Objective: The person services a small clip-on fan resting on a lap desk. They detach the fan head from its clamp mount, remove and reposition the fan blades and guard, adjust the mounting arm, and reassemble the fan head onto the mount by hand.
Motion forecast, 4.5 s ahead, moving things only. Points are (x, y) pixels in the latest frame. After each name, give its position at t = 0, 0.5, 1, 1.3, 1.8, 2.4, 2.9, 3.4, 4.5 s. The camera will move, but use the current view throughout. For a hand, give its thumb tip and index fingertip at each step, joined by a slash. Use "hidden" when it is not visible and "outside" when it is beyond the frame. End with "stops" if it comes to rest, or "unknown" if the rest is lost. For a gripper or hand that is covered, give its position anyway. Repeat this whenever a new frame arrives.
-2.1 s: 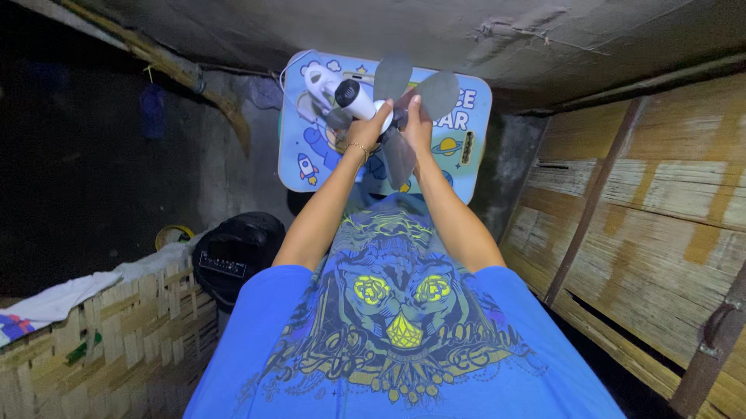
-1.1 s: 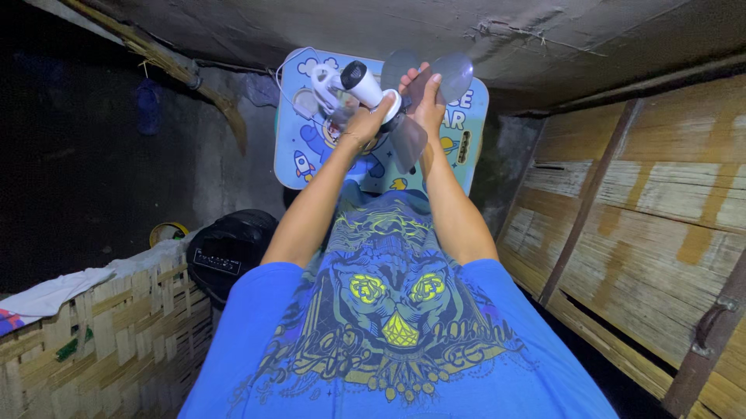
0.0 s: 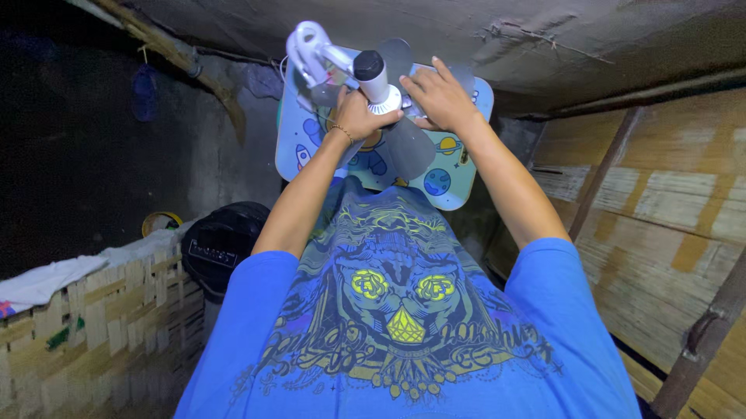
white clip-on fan: (374, 86) (371, 87) (372, 88) (367, 88) (369, 89) (366, 92) (369, 93) (366, 95) (361, 104)
translucent grey fan blade: (448, 90) (442, 101) (442, 106) (437, 109) (439, 108) (434, 112) (437, 111) (433, 112) (430, 115)
translucent grey fan blade: (396, 63) (397, 77) (397, 80) (395, 86) (396, 85) (393, 89) (393, 80) (388, 79) (386, 91)
left hand: (404, 116)/(387, 90) (394, 117)/(381, 97) (394, 119)/(378, 99) (389, 119)/(378, 103) (391, 120)/(379, 104) (387, 121)/(380, 104) (390, 124)/(376, 102) (389, 125)/(373, 100) (385, 133)/(371, 110)
right hand: (419, 124)/(400, 78) (401, 123)/(394, 92) (400, 121)/(398, 98) (396, 123)/(395, 100) (400, 122)/(397, 100) (397, 122)/(393, 105) (398, 126)/(397, 102) (392, 131)/(398, 97) (389, 139)/(395, 108)

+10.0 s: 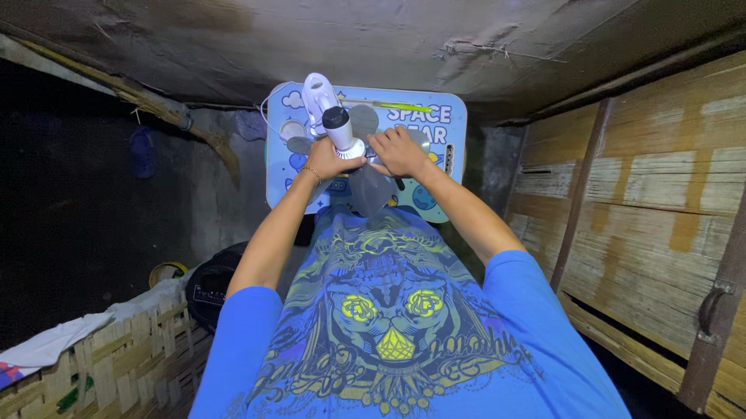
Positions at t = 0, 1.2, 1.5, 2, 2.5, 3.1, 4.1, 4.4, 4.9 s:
white clip-on fan: (342, 136) (338, 134) (337, 130) (332, 129) (335, 130) (333, 147) (343, 157) stops
translucent grey fan blade: (404, 143) (401, 145) (401, 143) (399, 140) (401, 138) (420, 134) (395, 134) (395, 127) (388, 127)
left hand: (368, 161)/(352, 140) (363, 160)/(351, 138) (363, 156)/(352, 137) (360, 154)/(348, 133) (362, 155)/(349, 132) (356, 172)/(346, 149) (368, 176)/(353, 151) (371, 167)/(355, 140) (367, 175)/(354, 146)
right hand: (369, 166)/(368, 135) (364, 165)/(364, 136) (364, 162)/(365, 133) (360, 159)/(363, 132) (362, 159)/(362, 129) (375, 145)/(375, 112) (405, 134)/(421, 121) (400, 135)/(418, 121) (373, 140)/(387, 101)

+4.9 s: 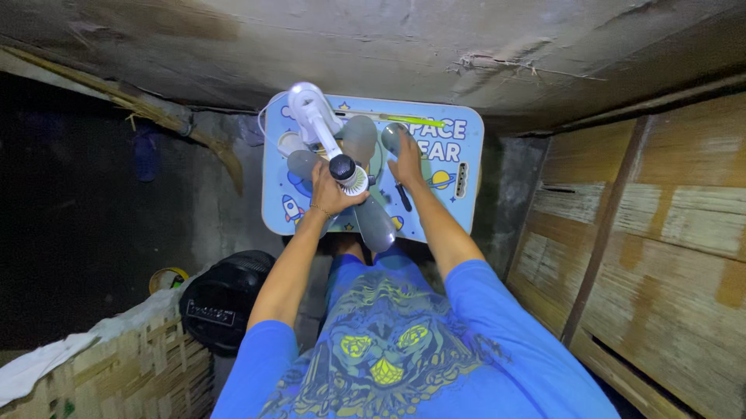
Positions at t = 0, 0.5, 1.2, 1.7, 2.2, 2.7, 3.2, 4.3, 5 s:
white clip-on fan: (345, 170) (333, 171) (319, 155) (318, 158) (322, 156) (318, 162) (324, 162) (320, 157) (322, 167)
translucent grey fan blade: (359, 141) (367, 155) (390, 152) (394, 161) (393, 160) (389, 162) (394, 166) (405, 159) (423, 149)
left hand: (372, 194)/(359, 162) (357, 208)/(351, 167) (352, 154)/(335, 161) (352, 184)/(341, 165) (358, 177)/(337, 161) (354, 184)/(336, 166) (359, 184)/(340, 163) (356, 183)/(332, 157) (357, 186)/(335, 164)
right hand: (381, 155)/(398, 114) (376, 189)/(344, 160) (361, 184)/(351, 154) (358, 192)/(348, 164) (361, 187)/(347, 161) (359, 195)/(346, 169) (348, 177)/(352, 167) (356, 191)/(360, 157) (388, 163)/(380, 155)

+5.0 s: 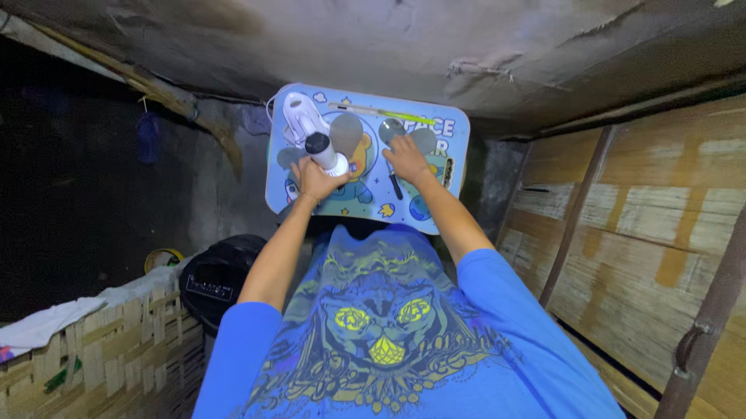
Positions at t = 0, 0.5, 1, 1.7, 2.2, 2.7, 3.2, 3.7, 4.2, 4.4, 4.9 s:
white clip-on fan: (325, 155) (344, 158) (343, 165) (341, 169) (335, 161) (321, 151) (321, 137) (320, 121) (326, 131) (327, 132) (332, 133)
translucent grey fan blade: (416, 143) (381, 156) (414, 132) (405, 135) stops
left hand: (356, 173)/(337, 153) (374, 178)/(353, 156) (372, 182)/(349, 162) (369, 185)/(347, 165) (364, 183)/(346, 156) (351, 158)/(337, 137) (357, 139)/(323, 126) (351, 140)/(325, 108) (357, 152)/(335, 114) (359, 152)/(334, 118) (359, 152)/(331, 126)
right hand: (384, 155)/(377, 147) (389, 150)/(379, 144) (395, 137)/(388, 122) (378, 144)/(373, 129) (382, 174)/(349, 143) (363, 170)/(347, 153) (360, 168)/(355, 140) (351, 162)/(350, 141) (353, 168)/(352, 152) (352, 165)/(357, 148) (354, 154)/(356, 145)

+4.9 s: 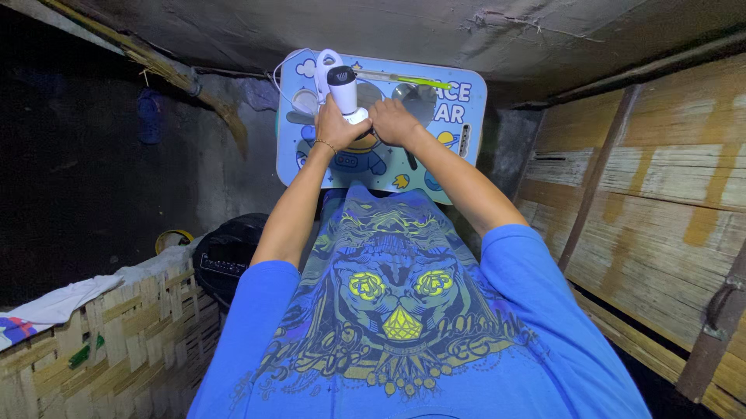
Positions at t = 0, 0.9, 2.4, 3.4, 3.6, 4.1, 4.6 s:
white clip-on fan: (346, 97) (347, 95) (346, 97) (339, 117) (337, 115) (339, 109) (344, 112)
left hand: (375, 116)/(344, 90) (377, 114)/(348, 86) (378, 116)/(347, 79) (373, 134)/(341, 102) (370, 129)/(336, 100) (370, 127)/(339, 96) (371, 133)/(342, 101)

